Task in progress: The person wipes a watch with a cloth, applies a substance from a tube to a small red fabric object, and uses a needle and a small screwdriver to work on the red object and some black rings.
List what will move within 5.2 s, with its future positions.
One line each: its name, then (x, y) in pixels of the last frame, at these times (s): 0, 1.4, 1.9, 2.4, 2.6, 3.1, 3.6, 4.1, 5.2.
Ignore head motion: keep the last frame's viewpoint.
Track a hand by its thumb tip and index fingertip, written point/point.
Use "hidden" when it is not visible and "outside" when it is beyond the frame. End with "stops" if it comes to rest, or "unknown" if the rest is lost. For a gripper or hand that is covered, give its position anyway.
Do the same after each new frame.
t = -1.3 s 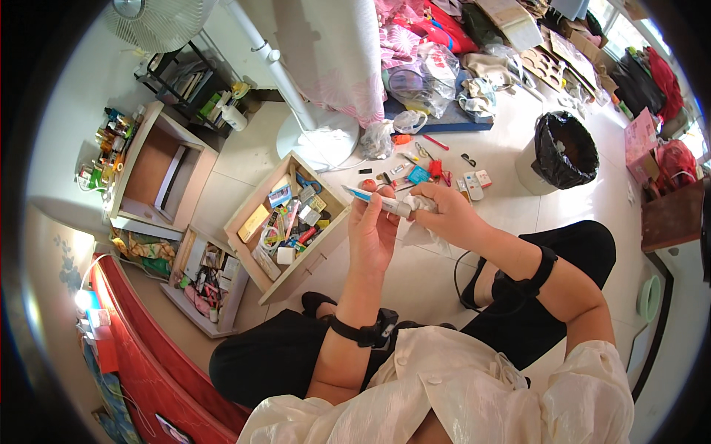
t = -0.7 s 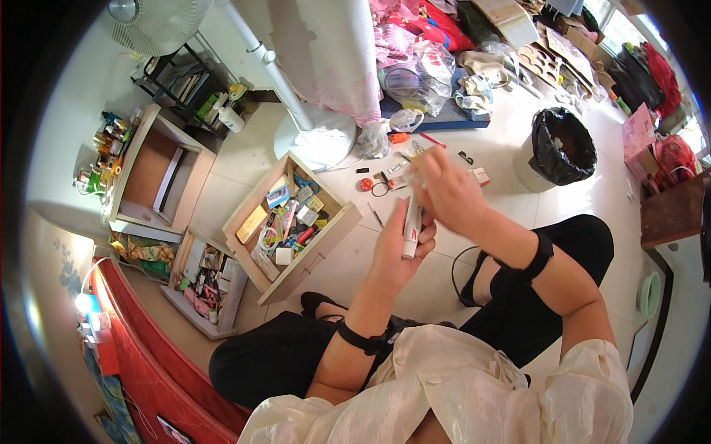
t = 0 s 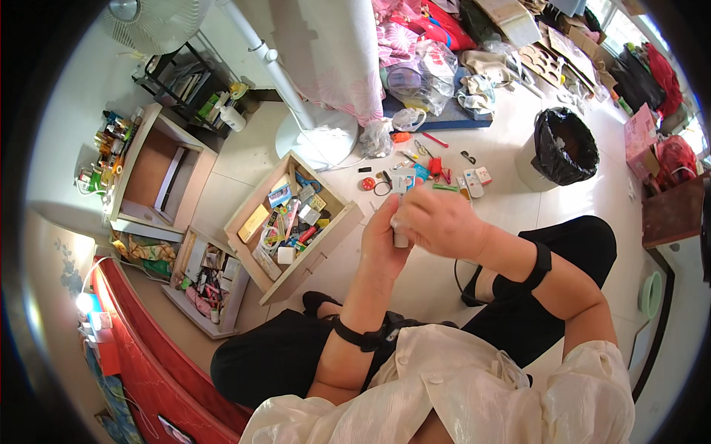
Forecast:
white and blue ointment tube: (400, 216) (382, 195) (410, 213) (407, 192) (404, 193) (408, 198) (410, 197) (408, 194) (410, 205)
crumpled white wipe: (400, 222) (427, 216) (448, 204) (456, 205) (453, 205) (449, 212) (450, 211) (453, 210) hidden
left hand: (390, 195)/(408, 187) (370, 194)/(375, 174) (400, 201)/(405, 192) (401, 210)/(394, 184) (398, 211)/(390, 186) (402, 213)/(396, 189) (403, 210)/(396, 189) (398, 213)/(400, 186) (419, 215)/(415, 202)
right hand: (408, 229)/(407, 221) (411, 223)/(410, 216) (432, 190)/(423, 182) (438, 186)/(430, 165) (433, 198)/(423, 168) (427, 208)/(422, 179) (428, 208)/(422, 179) (436, 177)/(432, 175) (424, 196)/(412, 181)

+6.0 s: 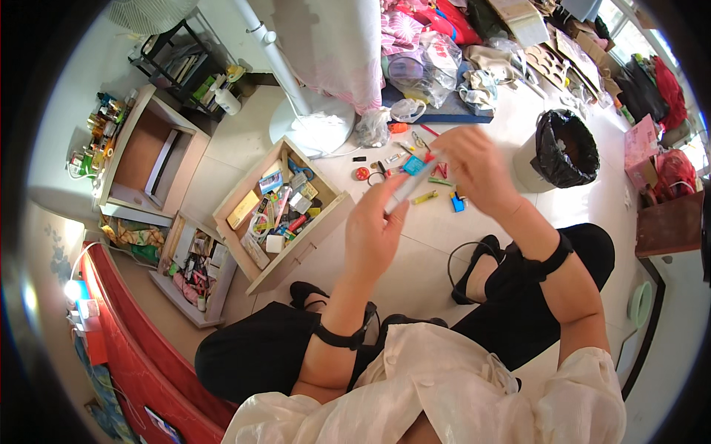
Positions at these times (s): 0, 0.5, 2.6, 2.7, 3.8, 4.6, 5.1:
white and blue ointment tube: (410, 185) (283, 205) (297, 209) stops
crumpled white wipe: hidden (471, 162) hidden hidden (453, 186) (458, 208) (449, 197)
spool of red thread: (425, 158) (425, 158) (434, 163) (434, 162) (375, 176) (406, 185) (398, 187)
left hand: (407, 203)/(402, 179) (296, 212)/(280, 206) (333, 209)/(337, 206) (333, 209)/(337, 206) (364, 172)/(372, 165) (411, 201)/(402, 167) (395, 190)/(385, 167)
right hand: (446, 166)/(435, 153) (468, 129)/(459, 118) (432, 170)/(444, 170) (432, 170)/(444, 169) (397, 154)/(400, 154) (428, 180)/(427, 180) (422, 186)/(424, 176)

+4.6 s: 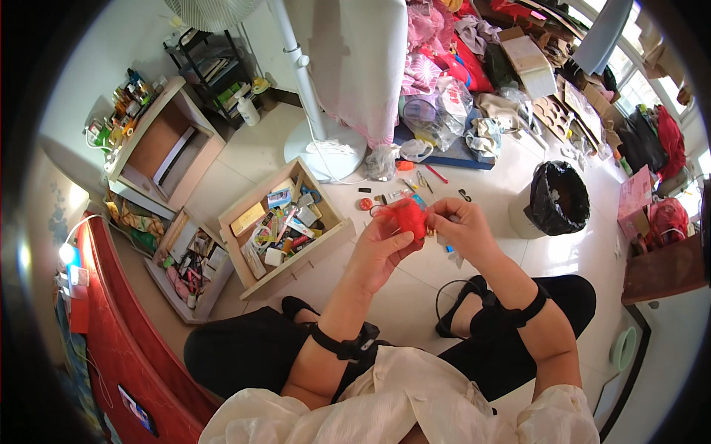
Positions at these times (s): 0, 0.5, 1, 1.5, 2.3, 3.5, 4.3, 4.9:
crumpled white wipe: (451, 244) (445, 234) (437, 243) (447, 256) (436, 234) (441, 233) (449, 250) (462, 225)
spool of red thread: (408, 219) (401, 220) (405, 216) (410, 223) (395, 222) (397, 228) (400, 224) (390, 229)
left hand: (411, 233)/(407, 203) (398, 222)/(392, 201) (392, 217)/(391, 212) (389, 220)/(380, 207) (386, 221)/(388, 206) (378, 209)/(404, 201) (389, 216)/(403, 210) (397, 229)/(396, 215)
right hand: (428, 217)/(427, 217) (423, 221)/(425, 213) (417, 232)/(419, 219) (427, 222)/(419, 220) (417, 235)/(418, 226) (418, 232)/(417, 223) (441, 200)/(438, 212) (445, 222)/(446, 218)

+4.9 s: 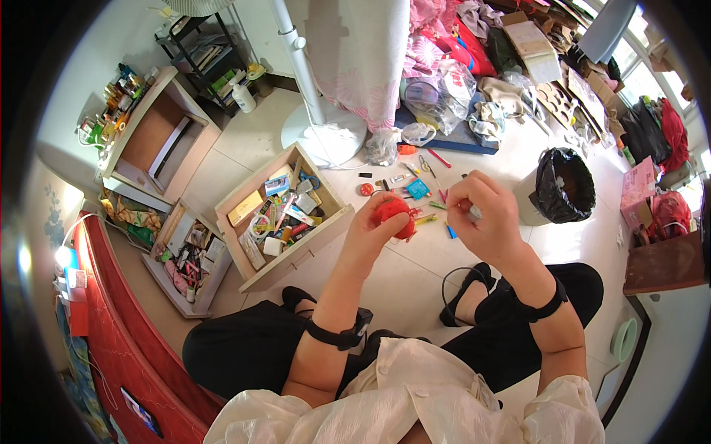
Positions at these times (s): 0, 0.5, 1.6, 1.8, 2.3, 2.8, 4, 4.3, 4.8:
crumpled white wipe: (472, 212) (478, 220) (453, 228) (453, 228) (452, 220) (455, 228) (456, 222) (449, 226) (450, 238)
spool of red thread: (394, 216) (376, 205) (417, 203) (416, 199) (413, 211) (408, 203) (419, 195) (416, 201) (417, 203)
left hand: (403, 216)/(401, 202) (378, 200)/(389, 192) (418, 224)/(412, 182) (411, 216)/(412, 181) (425, 222)/(416, 194) (414, 218)/(396, 195) (397, 211)/(386, 190) (407, 210)/(393, 195) (394, 208)/(391, 203)
right hand: (454, 209)/(456, 205) (478, 171)/(464, 190) (430, 211)/(441, 217) (435, 204)/(442, 211) (430, 205)/(435, 199) (442, 189)/(441, 190) (432, 210)/(431, 183) (422, 218)/(428, 190) (422, 217)/(430, 198)

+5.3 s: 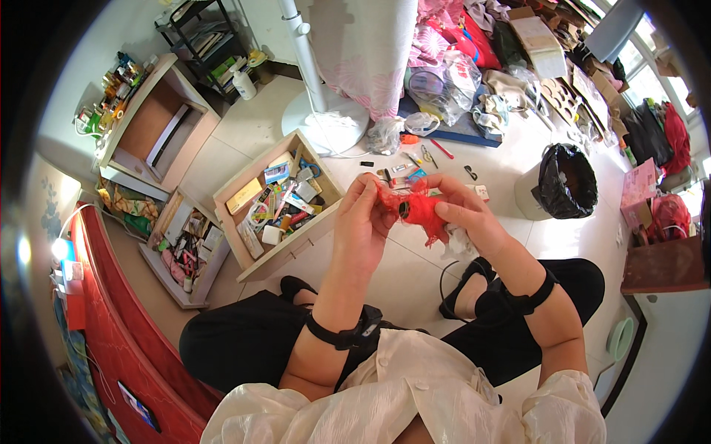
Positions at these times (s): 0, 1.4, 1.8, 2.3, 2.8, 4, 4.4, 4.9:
crumpled white wipe: (459, 244) (447, 228) (458, 216) (463, 208) (457, 206) (454, 213) (473, 198) (483, 210)
spool of red thread: (421, 211) (410, 204) (427, 185) (433, 194) (421, 199) (421, 194) (415, 191) (319, 175)
left hand: (367, 180)/(377, 181) (394, 192)/(393, 192) (390, 200)/(398, 204) (383, 183)/(392, 174) (423, 214)/(417, 185) (418, 211)/(405, 189) (415, 200)/(409, 180) (319, 179)/(313, 174)
right hand: (437, 206)/(419, 190) (420, 221)/(422, 201) (432, 201)/(440, 177) (449, 202)/(443, 182) (445, 205)/(441, 184) (424, 213)/(428, 183) (440, 196)/(445, 172) (478, 164)/(468, 163)

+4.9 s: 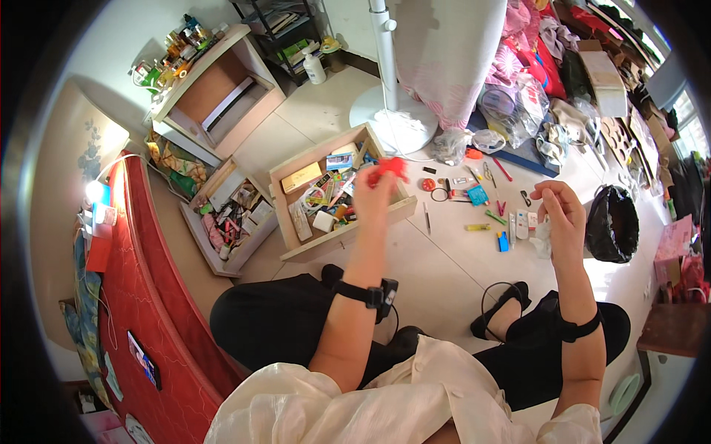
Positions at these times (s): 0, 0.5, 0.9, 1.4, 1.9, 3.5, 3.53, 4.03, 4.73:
crumpled white wipe: (543, 235) (545, 191) (490, 214) (505, 223) (467, 228) (452, 221) (450, 222) (484, 189) (495, 250)
blue and silver sachet: (478, 195) (478, 195) (478, 195) (481, 185) (440, 192) (480, 202) (478, 201) (495, 217) (499, 205)
left hand: (389, 174)/(382, 168) (403, 188)/(395, 178) (432, 204)/(436, 201) (430, 201)/(435, 198) (432, 186)/(445, 174) (447, 188)/(476, 177) (444, 186)/(472, 174) (458, 189)/(486, 187) (485, 211)/(473, 193)
right hand: (547, 191)/(537, 188) (538, 165)/(536, 161) (475, 205)/(485, 199) (481, 208)/(485, 202) (451, 199)/(446, 202) (469, 239)/(455, 222) (473, 238)/(459, 222) (498, 212)/(492, 189) (496, 212)/(492, 217)

